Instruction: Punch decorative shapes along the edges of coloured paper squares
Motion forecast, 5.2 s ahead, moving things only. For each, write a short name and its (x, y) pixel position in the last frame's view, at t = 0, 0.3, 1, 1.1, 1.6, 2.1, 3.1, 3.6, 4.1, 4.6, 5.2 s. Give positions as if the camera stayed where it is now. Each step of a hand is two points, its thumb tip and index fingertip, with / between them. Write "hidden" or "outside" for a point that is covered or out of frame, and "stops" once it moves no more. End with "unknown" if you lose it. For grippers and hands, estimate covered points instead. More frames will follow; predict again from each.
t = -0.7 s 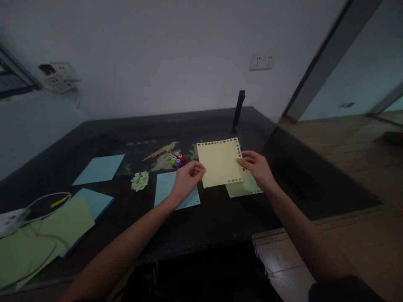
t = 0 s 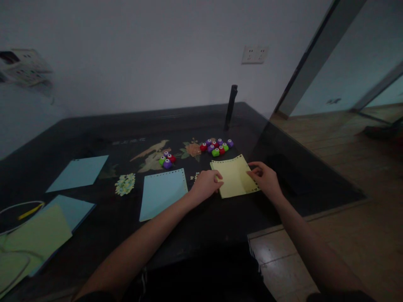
blue punched paper square: (164, 193) (164, 193) (164, 193) (164, 193) (164, 193) (164, 193) (164, 193) (159, 191) (155, 183) (164, 165) (160, 163)
left hand: (223, 183)/(223, 181) (222, 186)/(222, 180) (221, 185)/(222, 179) (221, 185)/(222, 179) (222, 186)/(223, 179) (185, 179)/(188, 175) (167, 188)/(163, 171) (168, 187)/(162, 173) (157, 175)/(149, 161) (158, 176)/(164, 173) (158, 176)/(163, 171)
right hand: (248, 172)/(248, 166) (248, 171)/(248, 165) (248, 172)/(247, 170) (249, 172)/(247, 171) (251, 173)/(249, 171) (250, 170)/(248, 169) (178, 179)/(179, 170) (180, 176)/(176, 170) (180, 168)/(180, 165) (189, 153)/(193, 151) (189, 172)/(190, 174)

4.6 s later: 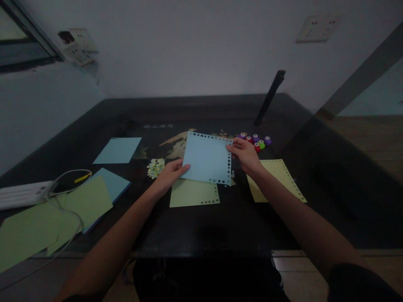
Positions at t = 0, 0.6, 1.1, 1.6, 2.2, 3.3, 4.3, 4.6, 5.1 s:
blue punched paper square: (208, 158) (209, 153) (219, 160) (223, 162) (242, 149) (245, 149) (249, 140) stops
green craft punch: (191, 151) (191, 151) (191, 151) (191, 151) (191, 151) (191, 149) (223, 166) (224, 170) (222, 167)
left hand: (190, 166)/(194, 163) (191, 166)/(195, 161) (201, 173)/(204, 170) (206, 176)/(209, 175) (189, 153)/(192, 150) (193, 152)/(192, 149) (222, 162)/(221, 161) (224, 169)/(223, 164) (224, 169)/(223, 163)
right hand: (225, 146)/(228, 145) (225, 168)/(224, 169) (230, 177)/(230, 178) (233, 176)/(232, 178) (248, 167)/(249, 170) (249, 167)/(249, 170) (248, 164)/(249, 166) (247, 163)/(248, 165) (246, 164)/(246, 165)

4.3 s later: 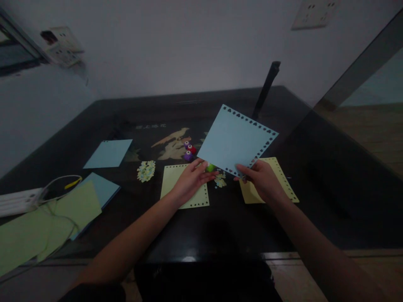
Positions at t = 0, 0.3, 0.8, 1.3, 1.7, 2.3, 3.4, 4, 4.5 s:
blue punched paper square: (236, 140) (234, 140) (236, 138) (240, 137) (236, 139) (233, 142) (227, 156) stops
green craft punch: (210, 168) (211, 172) (209, 169) (210, 170) (213, 174) stops
left hand: (209, 163)/(210, 163) (210, 171)/(211, 166) (210, 171)/(211, 164) (213, 174)/(212, 168) (218, 179)/(215, 171) (219, 179)/(217, 170) (219, 178)/(219, 172) stops
right hand: (236, 166)/(238, 167) (234, 165)/(237, 166) (233, 166)/(235, 166) (233, 167)/(235, 167) (232, 168)/(231, 169) (229, 172)/(230, 174) (226, 175)/(228, 178) (225, 175)/(227, 177) (226, 175)/(226, 172)

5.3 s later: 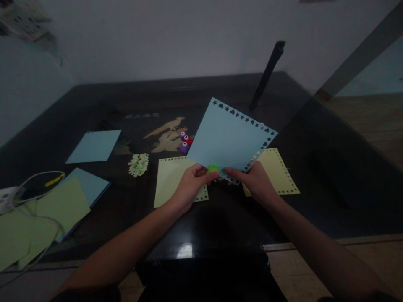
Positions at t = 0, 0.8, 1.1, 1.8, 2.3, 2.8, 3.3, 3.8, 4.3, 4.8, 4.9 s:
blue punched paper square: (229, 138) (230, 138) (230, 138) (231, 139) (231, 139) (231, 139) (232, 139) (239, 134) (248, 127) (240, 131) (238, 132)
green craft punch: (213, 169) (214, 170) (214, 169) (214, 169) (215, 169) (215, 167) (216, 167) (216, 169) (218, 172) (219, 176) (220, 176)
left hand: (219, 172)/(216, 168) (220, 173)/(216, 168) (219, 173)/(218, 169) (218, 171)/(218, 171) (219, 171)/(219, 171) (219, 170)/(217, 173) (220, 171)/(219, 171) (220, 174)/(219, 166) (221, 180)/(221, 162) (221, 185)/(221, 162) (222, 185)/(221, 162)
right hand: (226, 169)/(226, 168) (226, 170)/(227, 167) (226, 169)/(228, 169) (226, 169)/(229, 166) (227, 168)/(229, 167) (227, 168)/(228, 165) (227, 167)/(230, 165) (231, 164)/(234, 165) (235, 160)/(237, 165) (234, 160)/(232, 169) (233, 160)/(232, 169)

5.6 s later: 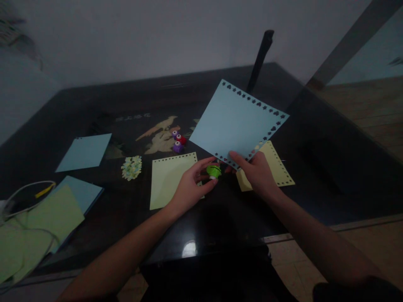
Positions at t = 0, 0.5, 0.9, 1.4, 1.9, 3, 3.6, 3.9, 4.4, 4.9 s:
blue punched paper square: (236, 123) (244, 120) (316, 93) (308, 116) (291, 120) (238, 149) (256, 153) (264, 165) stops
green craft punch: (213, 172) (209, 166) (210, 161) (222, 132) hidden hidden (222, 136) stops
left hand: (217, 181)/(216, 159) (213, 174)/(212, 162) (214, 169)/(213, 155) (227, 136)/(226, 134) unknown
right hand: (229, 153)/(228, 163) (236, 148)/(233, 157) (282, 132)/(275, 138) (286, 147)/(282, 152) (280, 151)/(281, 150) (262, 160)/(261, 156) (280, 158)/(281, 150) (284, 165)/(283, 156) (281, 165)/(281, 158) (285, 162)/(284, 155)

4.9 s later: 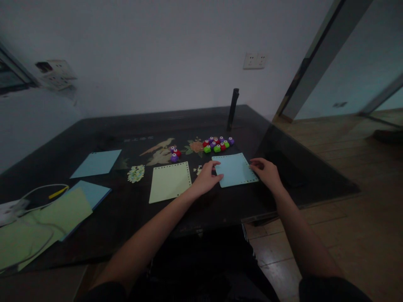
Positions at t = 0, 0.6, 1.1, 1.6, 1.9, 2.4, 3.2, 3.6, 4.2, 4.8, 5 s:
green punched paper square: (171, 181) (171, 181) (171, 181) (171, 181) (171, 181) (171, 181) (164, 171) (163, 159) (158, 153) (135, 148) (133, 148)
left hand: (222, 176)/(221, 166) (226, 176)/(224, 164) (191, 170)/(196, 164) (164, 170)/(167, 164) (168, 173)/(167, 163) (169, 174)/(167, 165) (157, 162)/(155, 163) (160, 161)/(162, 157) (164, 166)/(165, 163) (154, 159)/(155, 158) (153, 159)/(155, 157)
right hand: (251, 166)/(251, 162) (251, 166)/(248, 163) (250, 161)/(247, 158) (190, 158)/(187, 154) (182, 171)/(181, 161) (183, 171)/(181, 162) (182, 169)/(182, 169) (183, 160)/(183, 158) (185, 154)/(186, 155) unknown

